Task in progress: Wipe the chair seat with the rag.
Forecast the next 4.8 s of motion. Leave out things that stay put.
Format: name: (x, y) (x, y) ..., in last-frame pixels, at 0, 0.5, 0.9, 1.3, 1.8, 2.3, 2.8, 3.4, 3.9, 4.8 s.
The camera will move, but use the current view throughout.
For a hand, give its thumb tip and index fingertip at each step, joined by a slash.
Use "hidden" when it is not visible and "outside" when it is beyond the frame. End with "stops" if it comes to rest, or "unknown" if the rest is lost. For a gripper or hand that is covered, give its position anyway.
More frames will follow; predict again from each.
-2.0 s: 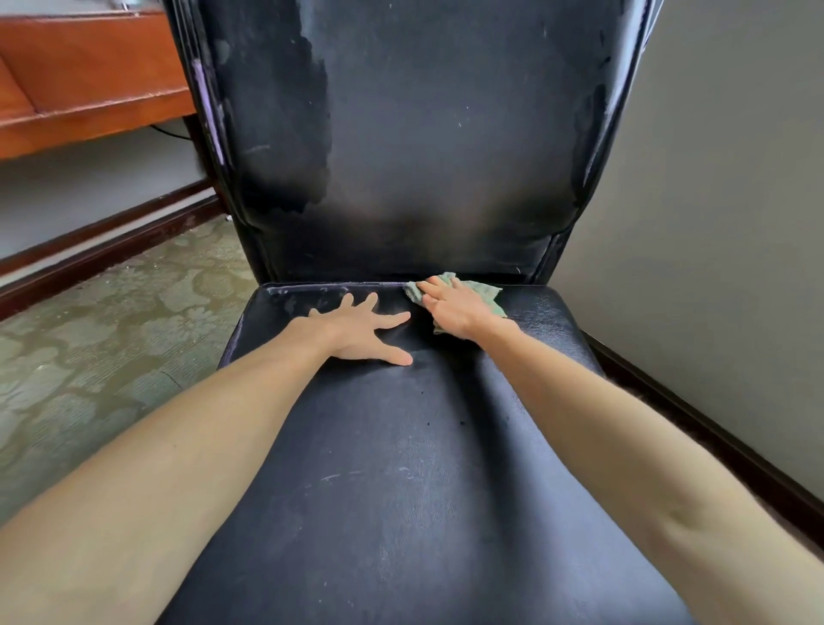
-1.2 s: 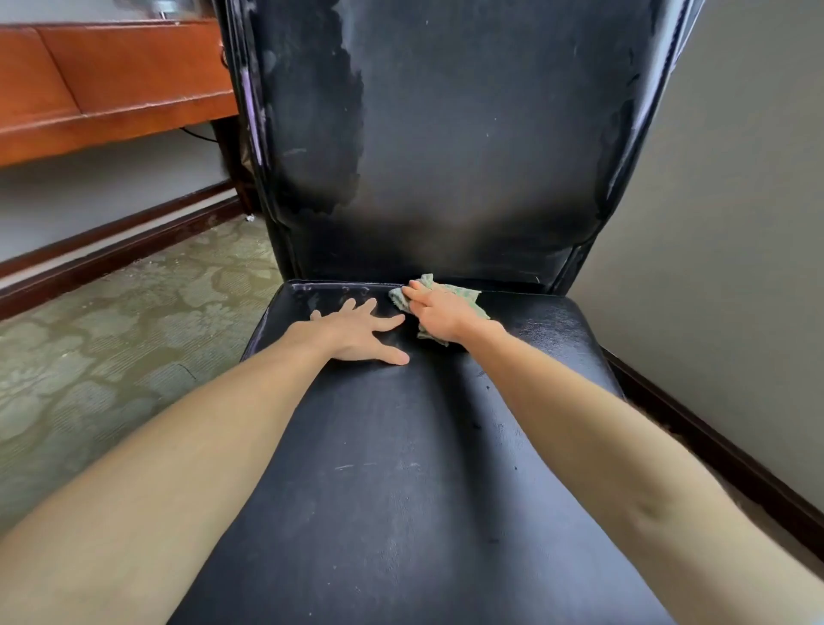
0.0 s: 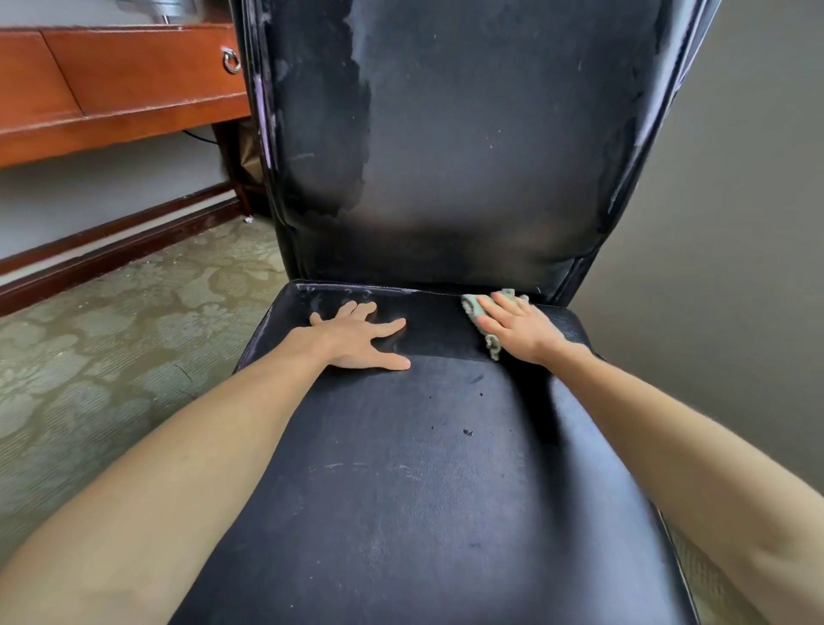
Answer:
green rag: (493, 316) (427, 304) (538, 324) (486, 313) (424, 303) (444, 308) (380, 302) (429, 304) (354, 301) (309, 301)
left hand: (407, 360)/(401, 318) (408, 362)/(402, 318) (412, 361)/(408, 318) (411, 361)/(408, 318) (375, 363)/(369, 312) (375, 362)/(370, 313) (373, 365)/(365, 316) (345, 366)/(345, 320) (346, 368)/(346, 322) (337, 368)/(331, 322)
right hand: (484, 319)/(480, 297) (413, 303)/(406, 287) (535, 322)/(532, 306) (478, 316)/(476, 301) (412, 303)/(410, 286) (438, 305)/(432, 287) (366, 296)/(360, 281) (421, 307)/(419, 286) (353, 298)/(344, 281) (308, 299)/(294, 288)

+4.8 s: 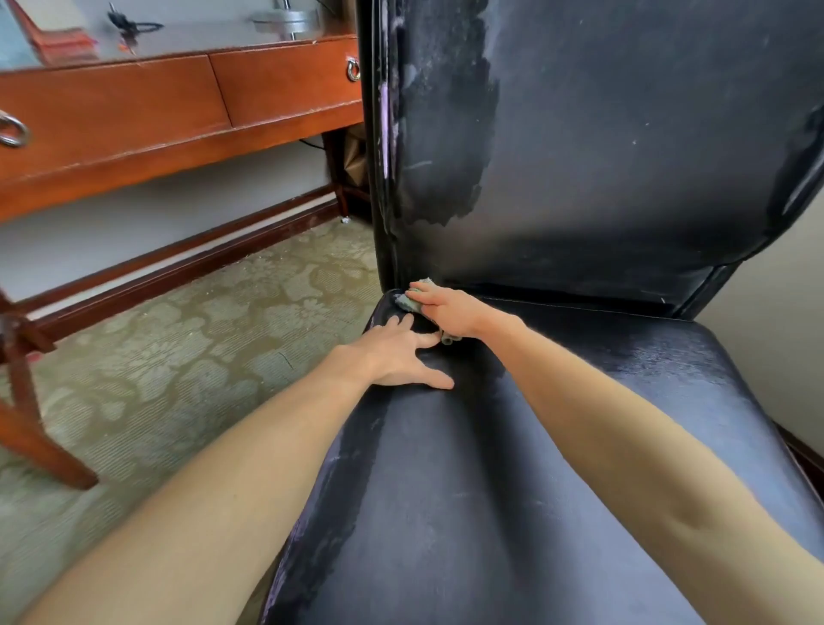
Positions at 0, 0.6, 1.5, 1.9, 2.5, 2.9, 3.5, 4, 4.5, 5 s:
green rag: (420, 307) (484, 315) (409, 317) (411, 313) (399, 327) (390, 323) (384, 328) (386, 366) (383, 351) (370, 392)
left hand: (451, 380)/(443, 330) (483, 311)/(476, 288) (413, 336)/(414, 302) (413, 321)/(418, 297) (400, 337)/(402, 312) (394, 335)/(398, 310) (386, 343)/(386, 317) (378, 386)/(386, 356) (383, 368)/(387, 339) (364, 411)/(373, 376)
right hand: (421, 305)/(405, 293) (517, 314)/(502, 292) (437, 330)/(439, 303) (438, 335)/(454, 302) (430, 350)/(440, 315) (419, 357)/(440, 313) (410, 384)/(423, 338) (421, 366)/(433, 326) (399, 401)/(418, 357) (398, 412)/(411, 362)

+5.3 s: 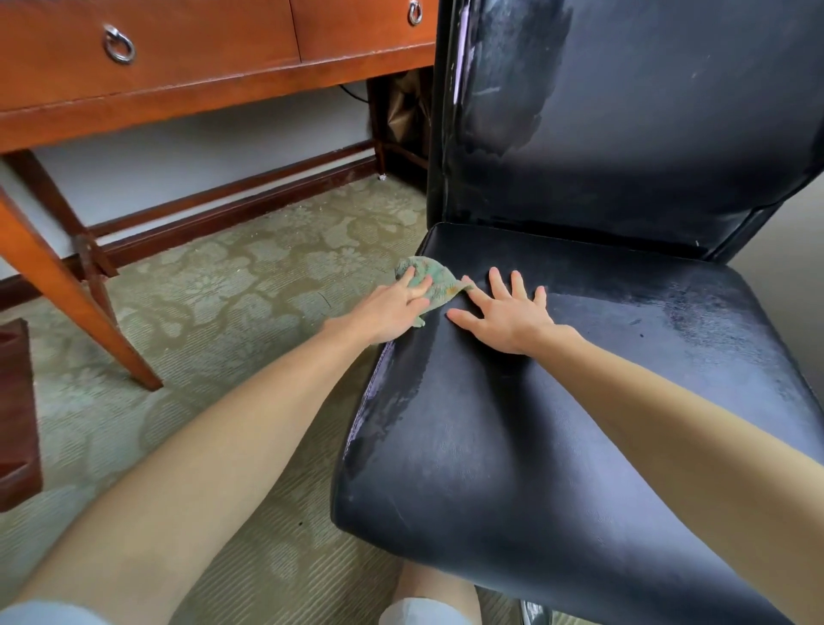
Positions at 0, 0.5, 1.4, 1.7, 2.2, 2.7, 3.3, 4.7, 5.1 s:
green rag: (427, 282) (418, 310) (407, 324) (390, 396) (395, 366) (392, 392) (419, 353) (424, 273) (422, 400)
black leather swivel chair: (577, 264) (577, 264) (577, 264) (577, 264) (577, 264) (577, 264) (576, 264) (547, 265) (541, 268)
left hand: (425, 296)/(432, 274) (413, 323)/(421, 299) (406, 336)/(415, 310) (377, 424)/(392, 386) (389, 388)/(399, 352) (380, 411)/(395, 373) (406, 367)/(415, 336) (418, 282)/(420, 264) (411, 423)/(424, 383)
right hand: (450, 310)/(464, 275) (451, 313)/(463, 278) (424, 361)/(430, 321) (427, 366)/(428, 321) (428, 370)/(429, 326) (430, 371)/(430, 327) (460, 331)/(467, 296) (471, 355)/(463, 317) (474, 365)/(464, 325)

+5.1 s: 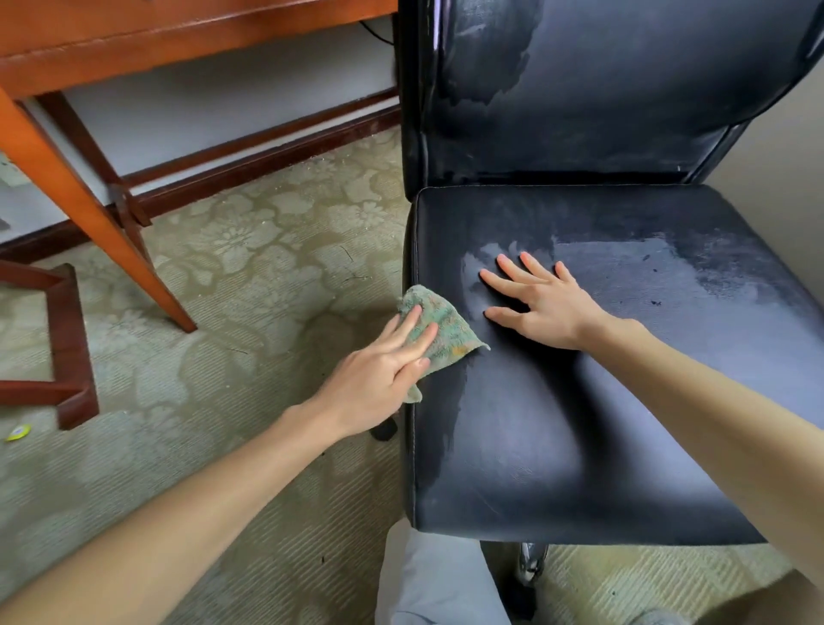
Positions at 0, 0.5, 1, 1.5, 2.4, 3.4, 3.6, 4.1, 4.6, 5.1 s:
green rag: (435, 335) (429, 226) (442, 224) (471, 184) (635, 203) (678, 212) (676, 229) (744, 258) (795, 305) (746, 282)
black leather swivel chair: (564, 219) (555, 212) (565, 203) (588, 199) (634, 214) (630, 213) (636, 216) (644, 219) (677, 231) (698, 238)
left hand: (423, 354)/(437, 319) (423, 235)/(426, 217) (428, 233)/(435, 209) (456, 206)/(465, 176) (635, 212)/(647, 191) (600, 217)/(588, 185) (650, 227)/(638, 188) (664, 245)/(646, 200) (684, 267)/(670, 212) (688, 281)/(682, 225)
right hand: (487, 306)/(479, 268) (490, 310)/(478, 272) (518, 255)/(522, 223) (593, 256)/(588, 223) (619, 260)/(634, 231) (679, 208)/(672, 201) (670, 200)/(661, 189) (731, 239)/(727, 225) (797, 296)/(779, 267) (744, 277)/(735, 255)

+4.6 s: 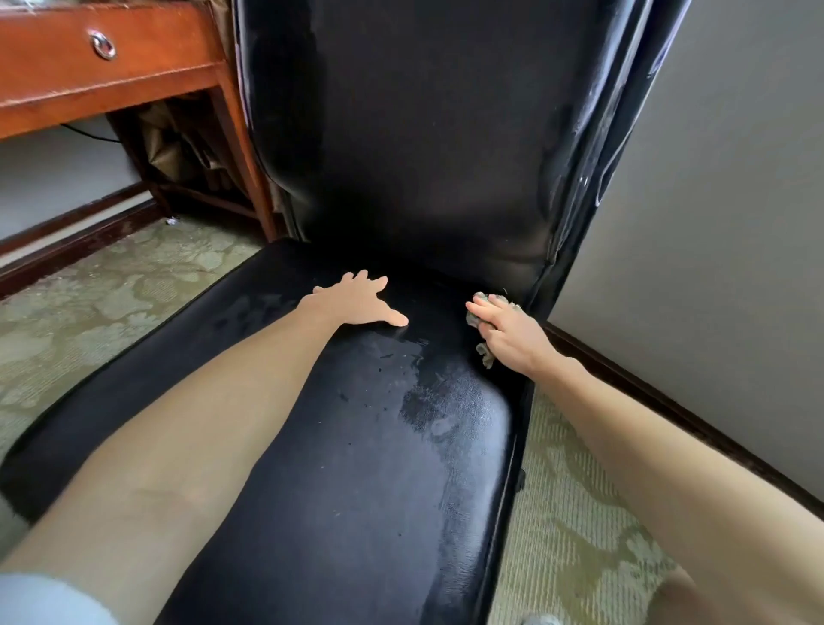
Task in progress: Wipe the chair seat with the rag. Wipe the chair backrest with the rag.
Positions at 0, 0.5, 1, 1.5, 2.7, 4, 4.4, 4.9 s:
green rag: (487, 325) (450, 318) (494, 356) (509, 358) outside outside outside outside
black leather swivel chair: (397, 286) (413, 288) (425, 299) (417, 300) (471, 276) (476, 253) stops
left hand: (403, 320)/(384, 273) (409, 332)/(397, 281) (424, 344)/(413, 282) (460, 376)/(442, 311) (662, 182)/(619, 7) (652, 171)/(623, 15) (650, 170)/(625, 17) (651, 185)/(606, 31)
right hand: (483, 319)/(468, 298) (445, 316)/(438, 297) (491, 353)/(484, 332) (513, 358)/(507, 333) outside outside outside outside

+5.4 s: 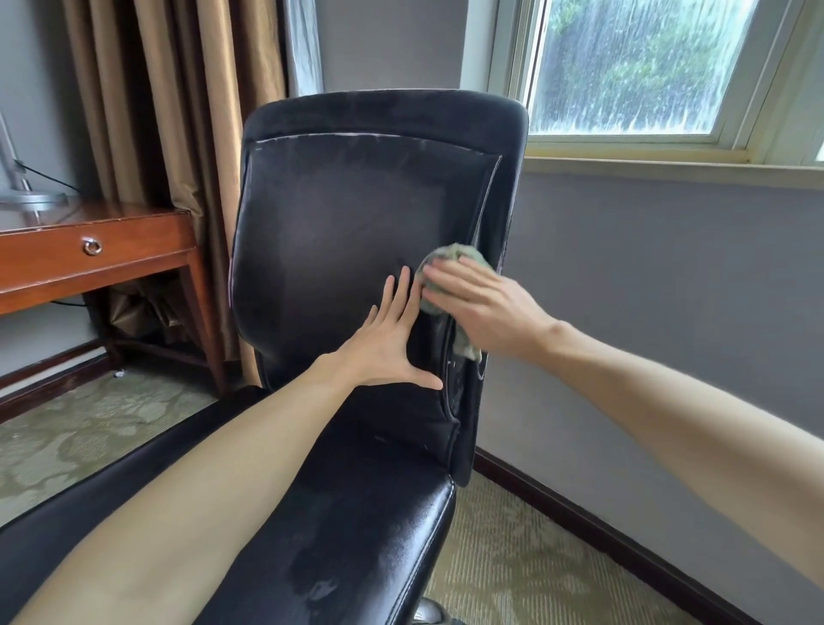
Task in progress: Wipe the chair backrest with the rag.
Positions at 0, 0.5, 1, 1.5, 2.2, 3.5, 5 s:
green rag: (453, 281) (442, 324) (440, 359) (437, 378) (452, 295) (515, 230) (605, 198)
black leather swivel chair: (345, 406) (343, 405) (341, 407) (341, 404) (349, 406) (371, 428) (400, 468)
left hand: (446, 384)/(418, 277) (428, 386)/(404, 283) (422, 384)/(405, 282) (400, 367)/(406, 282) (432, 378)/(411, 284) (476, 353)/(457, 261) (501, 327)/(533, 253)
right hand: (458, 316)/(432, 285) (450, 356)/(421, 330) (450, 388)/(419, 365) (450, 408)/(421, 385) (466, 315)/(439, 299) (552, 261)/(503, 229) (612, 232)/(596, 181)

